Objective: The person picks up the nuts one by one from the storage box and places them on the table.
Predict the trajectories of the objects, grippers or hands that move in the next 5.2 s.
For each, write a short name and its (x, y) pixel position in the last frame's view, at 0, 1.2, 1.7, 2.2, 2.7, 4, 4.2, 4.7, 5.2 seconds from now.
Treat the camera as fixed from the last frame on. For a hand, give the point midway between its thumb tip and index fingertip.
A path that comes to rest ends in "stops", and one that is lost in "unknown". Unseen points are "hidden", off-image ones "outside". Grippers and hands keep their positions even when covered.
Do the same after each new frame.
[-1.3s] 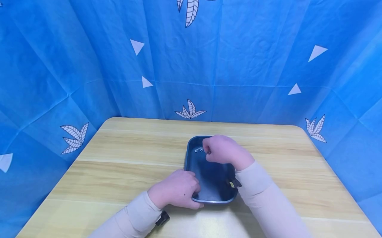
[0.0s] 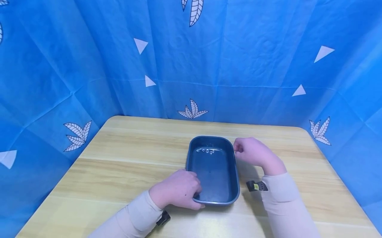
right hand: (235, 153) (249, 154) (250, 158) (250, 158) (249, 156) (247, 152) (246, 151) (240, 151) (229, 153)

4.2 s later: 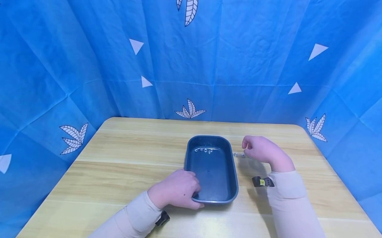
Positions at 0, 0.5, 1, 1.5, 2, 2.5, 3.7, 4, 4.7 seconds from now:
right hand: (244, 150) (237, 150) (227, 152) (215, 152) (205, 151) (203, 153) (203, 152) (202, 153) (204, 156)

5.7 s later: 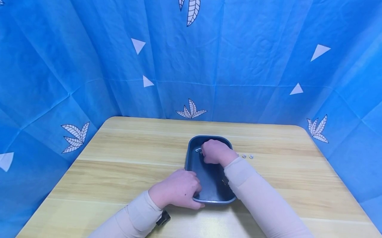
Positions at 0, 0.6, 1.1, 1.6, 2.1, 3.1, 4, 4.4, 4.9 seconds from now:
small silver hex nut: hidden hidden hidden hidden hidden (217, 147) (232, 143) (234, 143) (234, 146)
right hand: (206, 158) (206, 158) (203, 155) (204, 152) (206, 152) (216, 148) (232, 143) (233, 144) (233, 146)

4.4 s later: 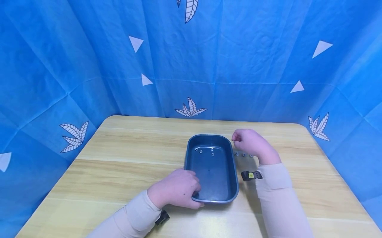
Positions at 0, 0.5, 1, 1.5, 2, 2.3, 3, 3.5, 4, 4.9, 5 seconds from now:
right hand: (233, 143) (233, 145) (234, 148) (234, 148) (233, 148) (234, 147) (232, 141) (228, 140) (216, 142) (204, 152) (204, 153)

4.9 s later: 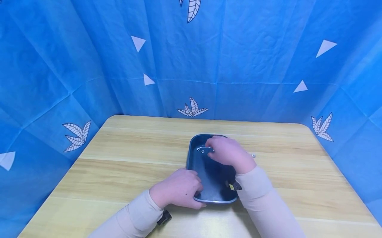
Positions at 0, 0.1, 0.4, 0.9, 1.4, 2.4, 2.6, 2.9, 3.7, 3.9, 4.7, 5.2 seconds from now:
right hand: (206, 152) (206, 153) (208, 155) (210, 159) (212, 160) (215, 162) (215, 163) (214, 163) (214, 158) (215, 157) (224, 150) (234, 145)

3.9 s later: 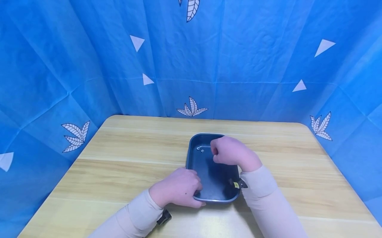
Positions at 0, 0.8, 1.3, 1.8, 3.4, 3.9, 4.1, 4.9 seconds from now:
small silver hex nut: hidden hidden (233, 144) (243, 142) (243, 147) stops
right hand: (215, 156) (223, 149) (234, 144) (242, 142) (242, 148) (243, 146) (245, 144) (240, 137)

